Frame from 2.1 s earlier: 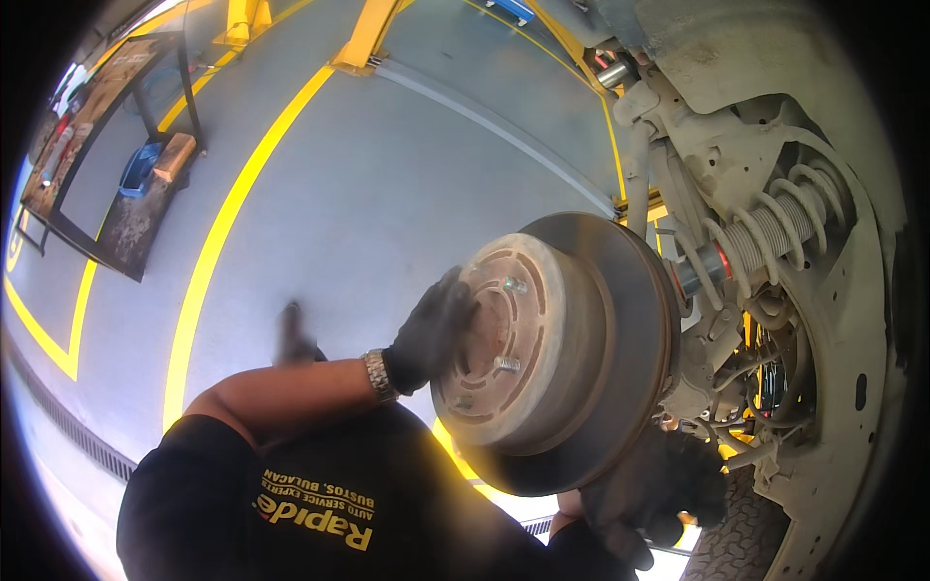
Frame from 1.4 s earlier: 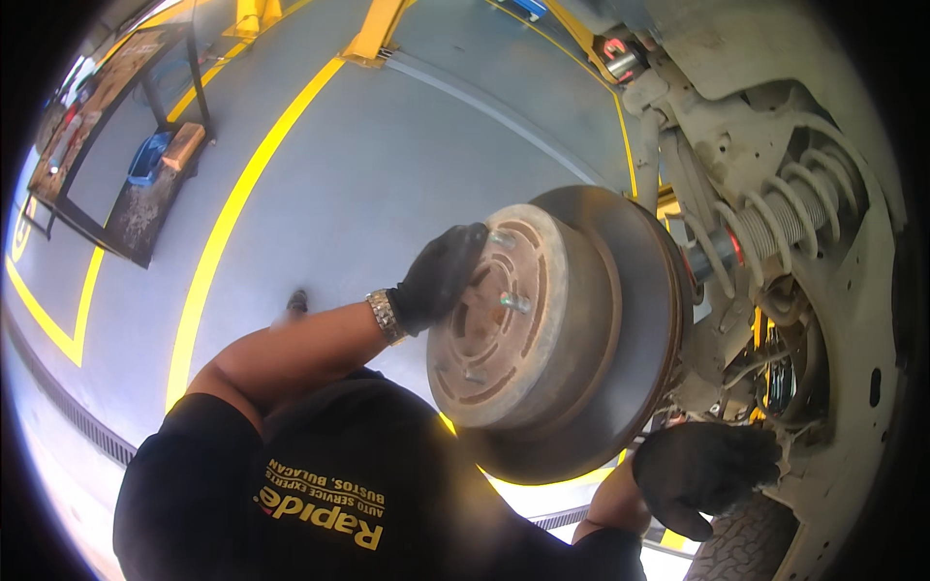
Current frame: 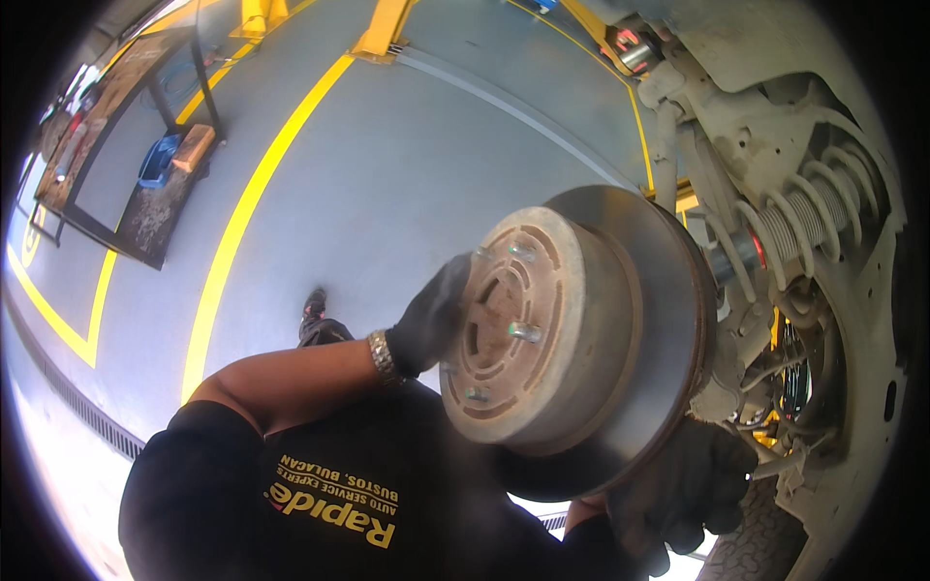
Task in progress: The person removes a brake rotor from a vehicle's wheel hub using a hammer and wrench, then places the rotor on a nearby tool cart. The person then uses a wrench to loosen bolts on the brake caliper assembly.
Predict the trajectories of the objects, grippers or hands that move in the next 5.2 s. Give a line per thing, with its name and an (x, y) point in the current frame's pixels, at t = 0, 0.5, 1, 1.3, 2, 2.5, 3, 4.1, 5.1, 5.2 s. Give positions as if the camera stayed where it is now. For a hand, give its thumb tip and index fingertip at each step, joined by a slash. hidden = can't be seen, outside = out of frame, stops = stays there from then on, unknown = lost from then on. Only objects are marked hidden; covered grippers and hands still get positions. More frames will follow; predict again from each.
metal brake rotor: (575, 340) (571, 344) (570, 326) (574, 326) (585, 327) (582, 323) (575, 322) (571, 338) (577, 317) (582, 322)
left hand: (459, 267)/(488, 265) (490, 230)/(509, 219) (501, 236)/(509, 206) (461, 289)/(475, 257) (470, 263)/(501, 250) (475, 259)/(501, 256) (498, 233)/(514, 199) (495, 236)/(504, 201) (479, 263)/(490, 238) (483, 246)/(495, 223)
right hand: (661, 485)/(667, 453) (723, 513)/(721, 500) (662, 465)/(650, 445) (630, 446)/(627, 426) (708, 455)/(734, 459) (767, 486)/(803, 451) (705, 540)/(758, 482) (732, 514)/(780, 461) (685, 518)/(667, 512) (669, 537)/(656, 523)

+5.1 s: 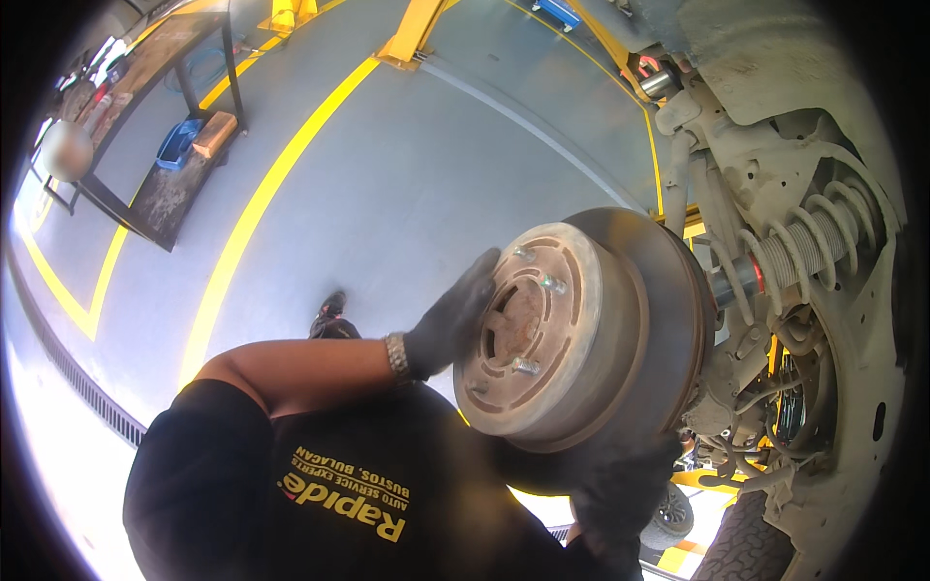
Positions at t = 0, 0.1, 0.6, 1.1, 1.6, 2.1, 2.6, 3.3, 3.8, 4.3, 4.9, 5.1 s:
metal brake rotor: (581, 349) (585, 354) (582, 360) (578, 353) (586, 350) (587, 365) (594, 356) (591, 348) (591, 364) (594, 375) (582, 381) (580, 390)
left hand: (498, 285)/(511, 261) (503, 270)/(518, 248) (509, 265)/(508, 269) (507, 265)/(503, 252) (517, 271)/(508, 259) (544, 229)/(561, 264) (568, 240)/(582, 266) (571, 243)/(591, 270) (568, 242)/(591, 278) (582, 261)/(578, 284) (576, 283)/(576, 295) (570, 306)/(569, 303)
right hand: (654, 548)/(638, 540) (637, 564)/(626, 549) (715, 549)/(735, 522) (703, 546)/(730, 506) (656, 529)/(662, 494) (615, 496)/(614, 502) (628, 476)/(644, 486) (651, 476)/(649, 482) (654, 481)/(651, 485) (662, 474)/(673, 483) (635, 511)/(646, 499) (669, 544)/(653, 510)

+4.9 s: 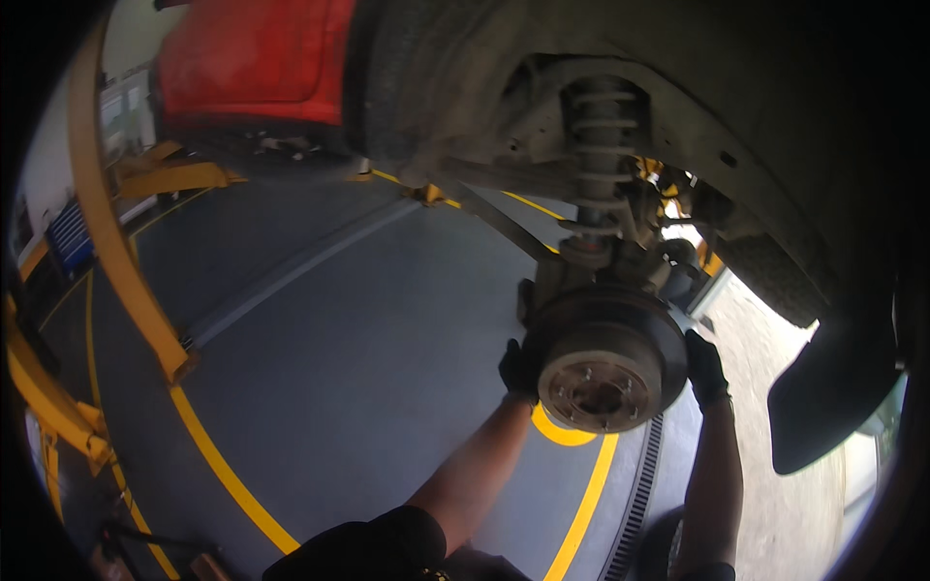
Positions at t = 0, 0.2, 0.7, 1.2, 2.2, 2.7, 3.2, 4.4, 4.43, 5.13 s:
metal brake rotor: (603, 359) (611, 363) (591, 364) (575, 373) (575, 346) (590, 361) (584, 371) (448, 520) (457, 532) hidden
left hand: (531, 342)/(532, 343) (541, 350)/(533, 349) (506, 334)/(523, 334) (485, 351)/(514, 343) (497, 345)/(506, 341) (474, 351)/(498, 353) (489, 374)/(506, 369) (396, 523)/(394, 524) (399, 530)/(392, 533) outside
right hand: (689, 343)/(683, 333) (715, 329)/(695, 336) (687, 337)/(656, 324) (714, 320)/(682, 311) (729, 284)/(717, 250) (706, 310)/(687, 277) (655, 345)/(663, 354) (496, 522)/(493, 520) (492, 529)/(491, 529) (497, 545)/(497, 540)

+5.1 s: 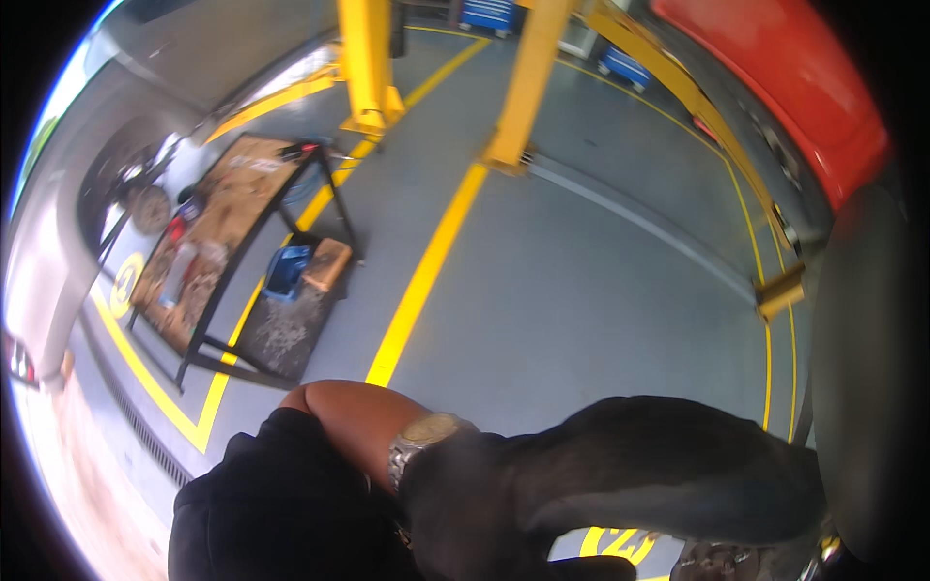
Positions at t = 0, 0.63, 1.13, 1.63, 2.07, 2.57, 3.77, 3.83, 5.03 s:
metal brake rotor: hidden hidden (269, 207) (233, 212) (251, 222) (250, 232) hidden hidden (247, 225)
left hand: outside (226, 401)/(224, 379) (208, 400)/(208, 397) (326, 518)/(330, 520) (264, 489)/(270, 494) (230, 314)/(221, 301) (385, 288)/(390, 285) (399, 285)/(400, 284) (260, 234)/(250, 216)
right hand: (505, 526)/(509, 524) (449, 460)/(455, 453) (291, 203)/(292, 201) (256, 181)/(252, 182) (298, 187)/(282, 196) (292, 217)/(289, 224) (745, 547)/(736, 572) (745, 554)/(735, 572) (572, 441)/(596, 446)

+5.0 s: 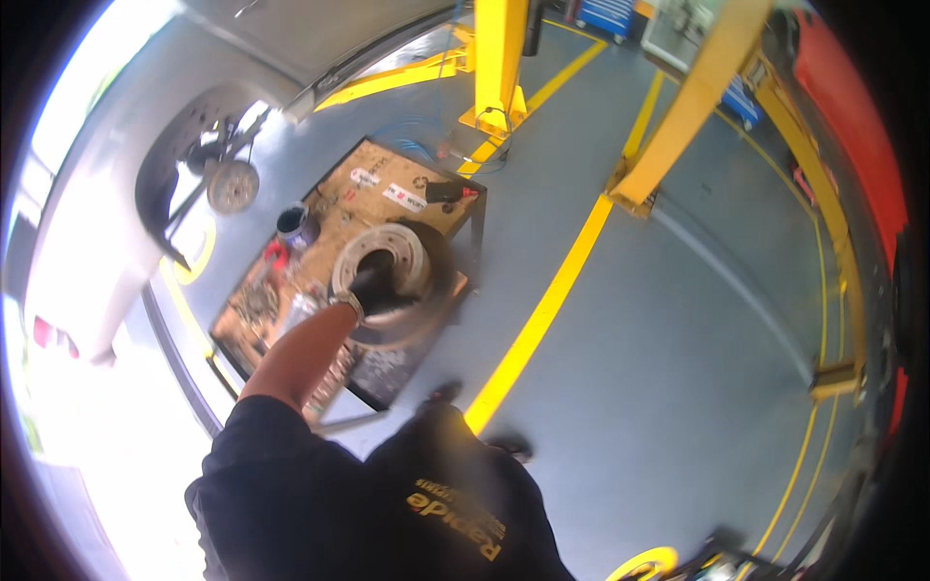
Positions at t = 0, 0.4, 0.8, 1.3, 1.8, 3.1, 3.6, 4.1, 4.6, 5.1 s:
metal brake rotor: (392, 280) (360, 281) (329, 284) hidden hidden hidden hidden hidden hidden hidden
left hand: (411, 301)/(395, 266) (358, 316)/(362, 264) (375, 324)/(375, 284) (438, 471)/(447, 474) outside outside outside outside outside outside
right hand: (648, 563)/(661, 570) (505, 574)/(502, 576) outside outside outside outside outside outside outside outside

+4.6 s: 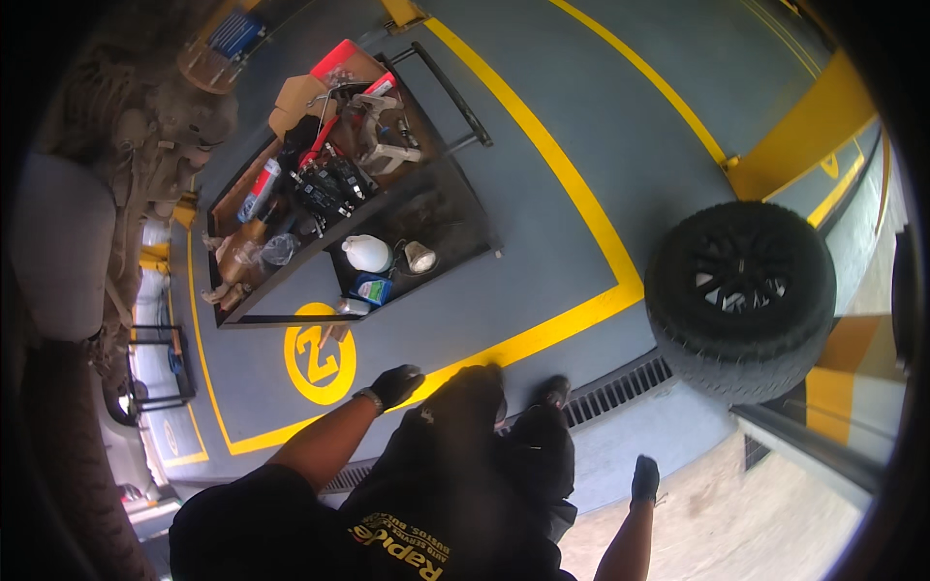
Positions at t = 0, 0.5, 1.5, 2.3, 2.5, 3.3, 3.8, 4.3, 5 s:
slim L-shaped steel wrench: hidden (418, 124) hidden hidden hidden (403, 85) (373, 104) (375, 108) (406, 215)
left hand: (418, 383)/(420, 377) (377, 337)/(374, 337) (452, 119)/(439, 117) (447, 135)/(445, 141) (452, 151)/(453, 158) (426, 88)/(430, 91) (405, 95)/(415, 99) (407, 81)/(410, 92) (408, 197)/(424, 191)
right hand: (640, 459)/(638, 462) (509, 137)/(503, 131) (431, 99)/(430, 102) (381, 61)/(377, 64) (361, 74)/(346, 77) (379, 78)/(380, 99) (363, 91)/(357, 95) (375, 90)/(361, 90) (365, 94)/(347, 89)

